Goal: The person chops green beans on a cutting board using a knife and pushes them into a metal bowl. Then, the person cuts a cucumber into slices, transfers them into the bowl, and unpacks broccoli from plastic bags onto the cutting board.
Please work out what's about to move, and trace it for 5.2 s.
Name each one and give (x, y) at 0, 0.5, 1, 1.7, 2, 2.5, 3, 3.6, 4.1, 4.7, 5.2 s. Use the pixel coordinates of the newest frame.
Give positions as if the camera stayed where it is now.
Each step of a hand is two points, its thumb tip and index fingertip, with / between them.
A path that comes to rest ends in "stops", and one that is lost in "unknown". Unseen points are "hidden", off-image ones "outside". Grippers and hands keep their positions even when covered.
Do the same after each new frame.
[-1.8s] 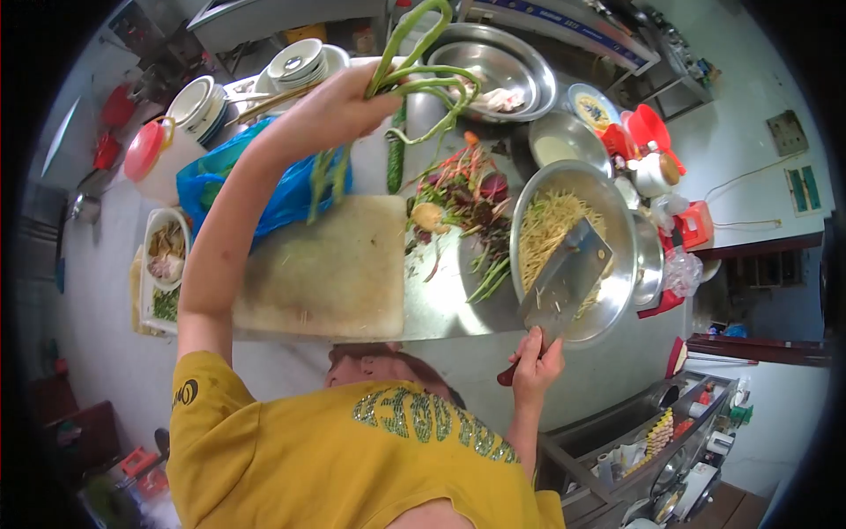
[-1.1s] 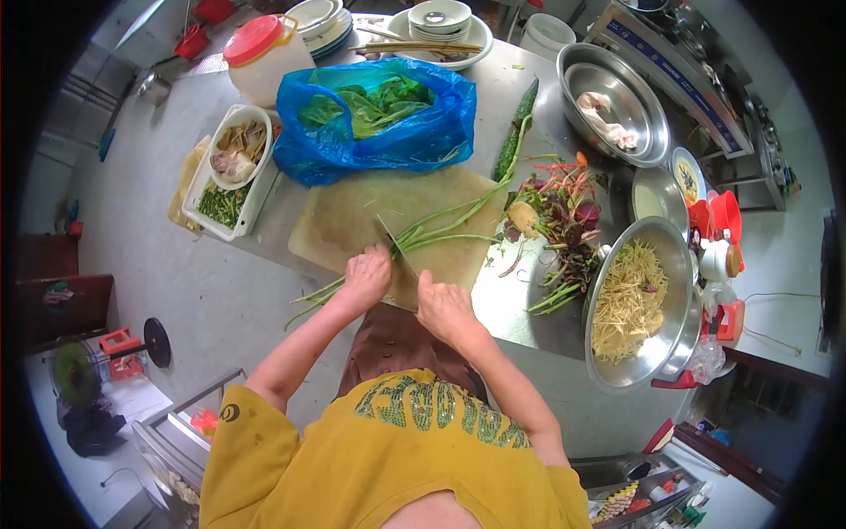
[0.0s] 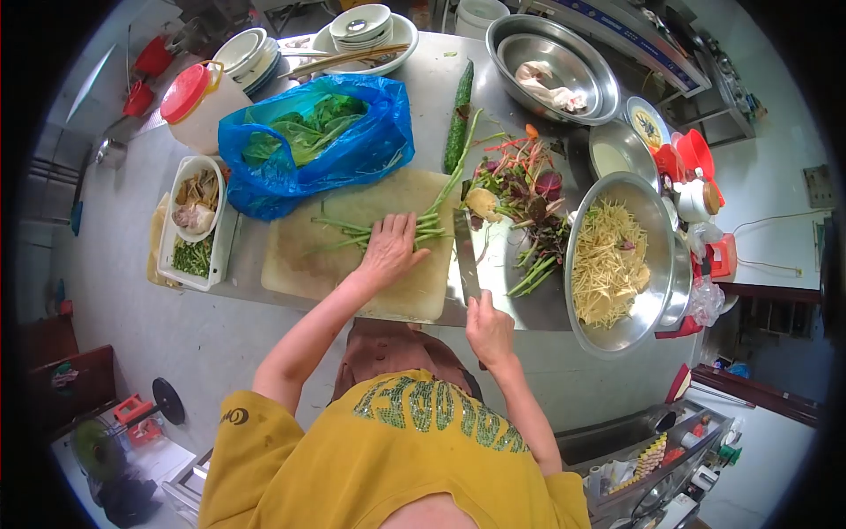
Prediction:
cleaver with red handle: (465, 258) (388, 229) (402, 221) (475, 251) (415, 247) (397, 234) (490, 272) (400, 231) (436, 224) (436, 226) (404, 222)
bunch of long green beans: (397, 230) (361, 240) (346, 234) (387, 223) (356, 245) (354, 235) (398, 219) (348, 229) (344, 226) (362, 225) (363, 232)
left hand: (426, 251)/(416, 214) (374, 250)/(373, 237) (358, 243)/(357, 233) (422, 234)/(430, 209) (373, 251)/(381, 234) (365, 248)/(364, 231) (435, 229)/(439, 220) (376, 241)/(380, 215) (370, 239)/(372, 220) (411, 243)/(393, 201) (396, 249)/(389, 212)
right hand: (475, 300)/(483, 303) (420, 275)/(421, 260) (423, 268)/(430, 262) (476, 292)/(485, 294) (445, 294)/(449, 284) (424, 280)/(432, 274) (489, 309)/(496, 312) (423, 284)/(428, 266) (445, 273)/(452, 267) (438, 275)/(448, 274) (426, 274)/(431, 263)

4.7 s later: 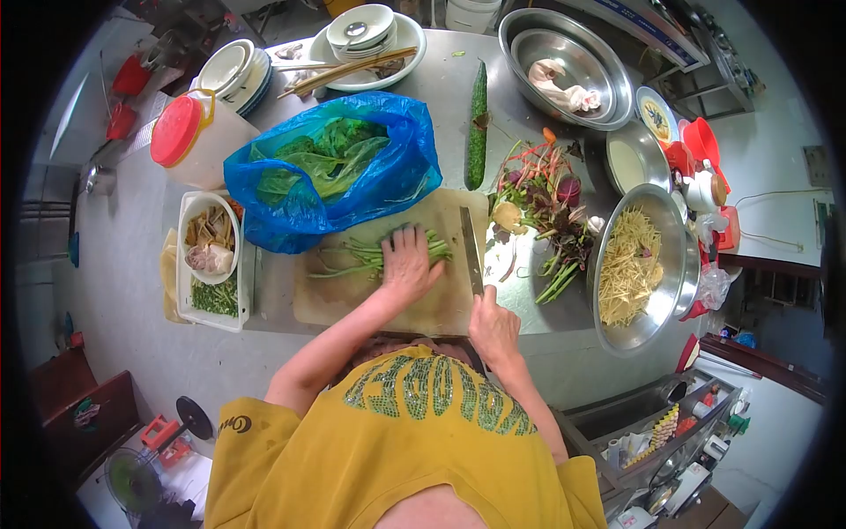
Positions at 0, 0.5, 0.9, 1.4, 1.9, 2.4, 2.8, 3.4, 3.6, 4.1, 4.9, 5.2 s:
cleaver with red handle: (472, 253) (438, 250) (440, 244) (420, 246) (423, 260) (414, 263) (408, 245) (393, 258) (398, 250) (383, 255) (398, 266) (401, 259)
bunch of long green beans: (394, 253) (395, 258) (389, 259) (389, 265) (388, 267) (391, 267) (389, 266) (400, 261) (396, 262) (407, 256) (413, 252) (412, 251)
left hand: (444, 265)/(423, 226) (428, 271)/(419, 236) (430, 277)/(413, 232) (421, 277)/(411, 247) (417, 282)/(404, 248) (412, 288)/(394, 250) (407, 288)/(395, 253) (396, 288)/(388, 262) (395, 291)/(383, 262) (387, 292)/(379, 268) (395, 289)/(394, 281) (393, 290)/(390, 283)
right hand: (478, 302)/(487, 299) (466, 300)/(469, 289) (465, 294)/(468, 278) (447, 293)/(450, 281) (450, 305)/(455, 295) (445, 308)/(452, 299) (433, 292)/(439, 280) (422, 304)/(427, 291) (424, 290)/(432, 282) (411, 301)/(415, 282) (433, 311)/(433, 295) (434, 302)/(436, 289)

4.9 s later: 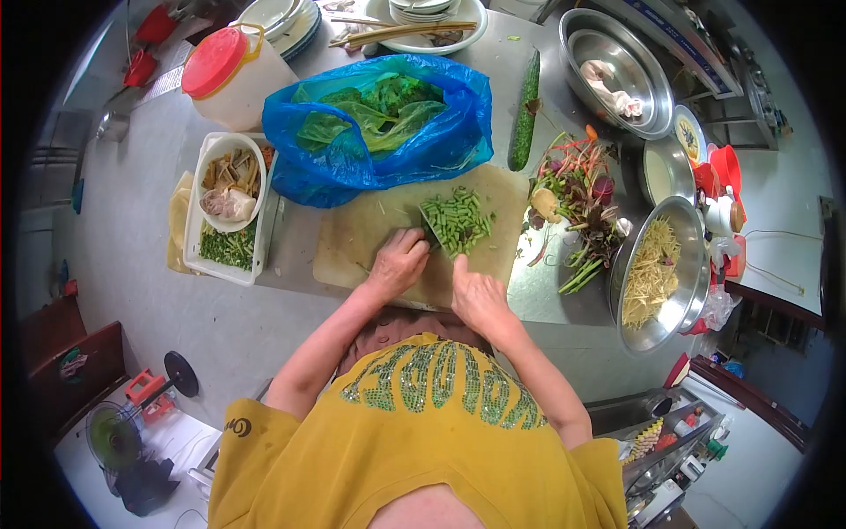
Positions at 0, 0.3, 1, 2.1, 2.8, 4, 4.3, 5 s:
cleaver with red handle: (436, 234) (440, 227) (436, 237) (400, 238) (422, 239) (398, 225) (388, 239) (488, 232)
left hand: (428, 257)/(429, 249) (426, 258)/(426, 250) (417, 268)/(415, 256) (404, 269)/(407, 262) (419, 258)/(420, 247) (404, 263)/(401, 254) (396, 267)/(395, 261) (443, 252)/(413, 198)
right hand: (466, 284)/(468, 268) (467, 275)/(472, 263) (472, 291)/(469, 266) (438, 281)/(439, 268) (463, 288)/(461, 269) (430, 258)/(435, 246) (430, 277)/(431, 263) (499, 278)/(507, 272)

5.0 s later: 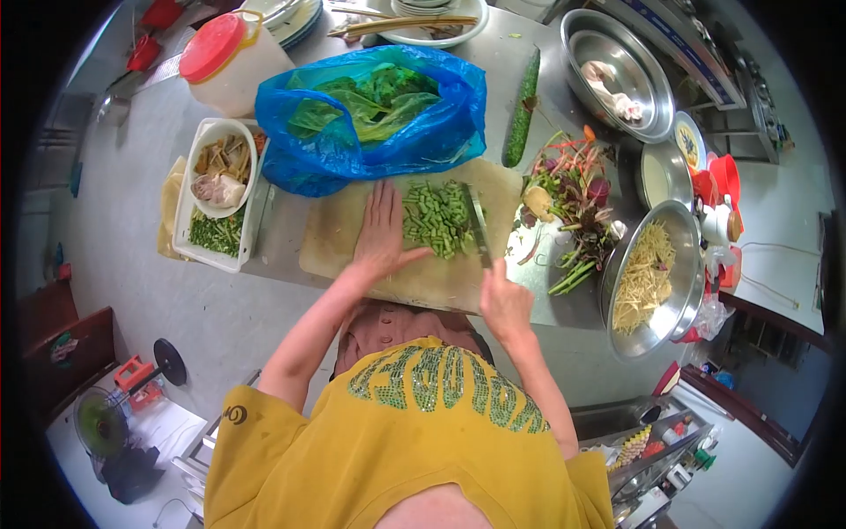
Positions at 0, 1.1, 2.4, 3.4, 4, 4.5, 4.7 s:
cleaver with red handle: (477, 227) (510, 269) (620, 211) (678, 347) (391, 300) (515, 262) (535, 244)
bunch of long green beans: (438, 218) (440, 228) (581, 186) (648, 253) stops
left hand: (431, 246)/(402, 190) (437, 266)/(434, 201) (615, 231)/(641, 207) (659, 268)/(669, 246) (349, 232)/(351, 223) (456, 196)/(440, 163) (497, 219)/(494, 189)
right hand: (486, 274)/(496, 269) (505, 296)/(505, 292) (582, 250)/(581, 234) (648, 358)/(652, 356) (439, 324)/(438, 316) (524, 298)/(526, 298) (531, 278)/(534, 283)

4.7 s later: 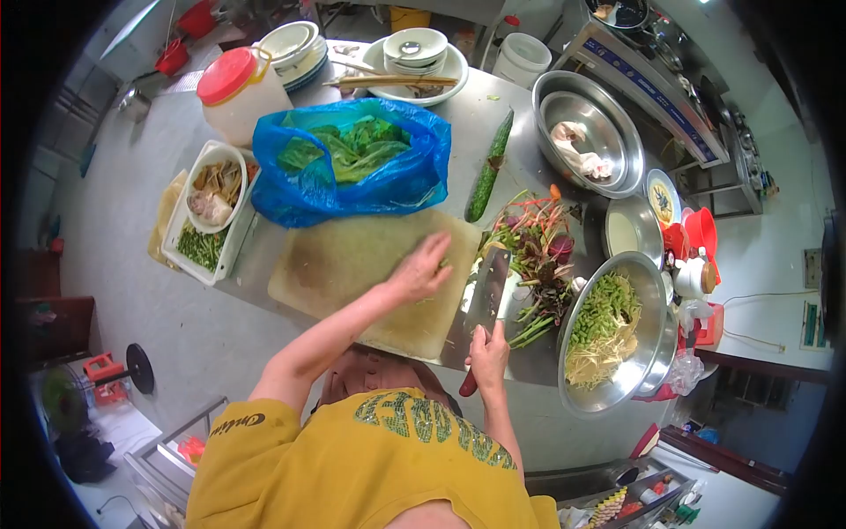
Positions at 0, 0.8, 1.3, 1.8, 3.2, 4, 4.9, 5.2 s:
cleaver with red handle: (488, 294) (495, 313) (431, 286) (377, 282) (411, 300) (352, 284) (417, 324) (338, 294)
cucumber: (490, 167) (497, 160) (393, 281) (382, 284) (357, 279) stops
left hand: (452, 268)/(451, 239) (483, 198)/(474, 177) (349, 322)/(353, 298) (349, 328)/(343, 301) (362, 296)/(366, 277) (367, 303)/(358, 285) (354, 311)/(355, 300) (353, 311)/(354, 304)
right hand: (482, 326)/(485, 332) (480, 346)/(485, 353) (448, 330)/(451, 321) (421, 317)/(420, 307) (435, 327)/(439, 319) (403, 308)/(398, 301) (465, 357)/(461, 345) (388, 322)/(384, 313)

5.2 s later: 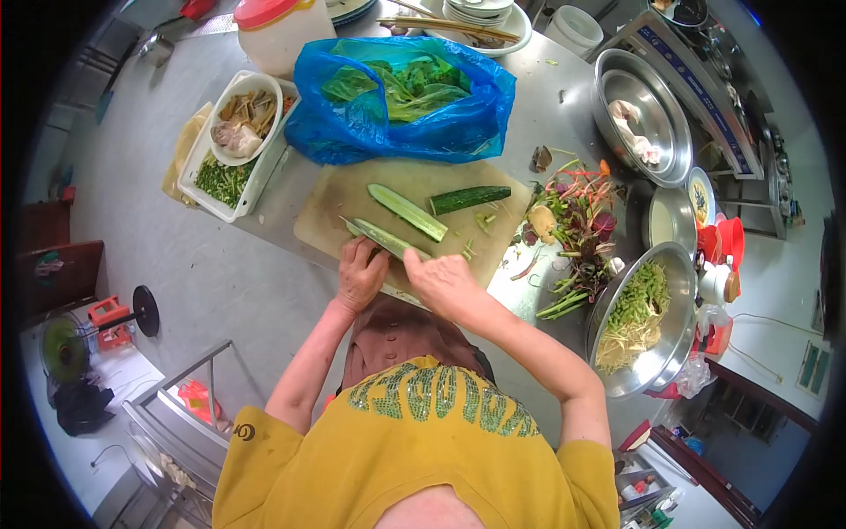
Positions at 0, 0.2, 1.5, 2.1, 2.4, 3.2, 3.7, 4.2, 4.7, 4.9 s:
cleaver with red handle: (377, 239) (369, 236) (423, 231) (508, 270) (505, 312) (437, 226) (399, 197) (373, 204) (348, 226) (351, 219)
cucumber: (394, 229) (395, 230) (406, 225) (418, 247) (442, 257) (399, 215) (386, 222) stops
left hand: (388, 259)/(390, 252) (388, 259)/(389, 252) (410, 242)/(403, 222) (398, 269)/(412, 240) (441, 280)/(466, 251) (401, 239)/(383, 202) (374, 255)/(351, 219) (377, 254)/(351, 218) (363, 258)/(334, 230) (365, 249)/(337, 223)
right hand: (428, 275)/(426, 265) (419, 268)/(417, 258) (478, 278)/(477, 265) (513, 314)/(521, 313) (501, 347)/(508, 349) (456, 272)/(462, 263) (429, 257)/(431, 240) (402, 246)/(406, 232) (382, 266)/(383, 253) (386, 259)/(390, 248)

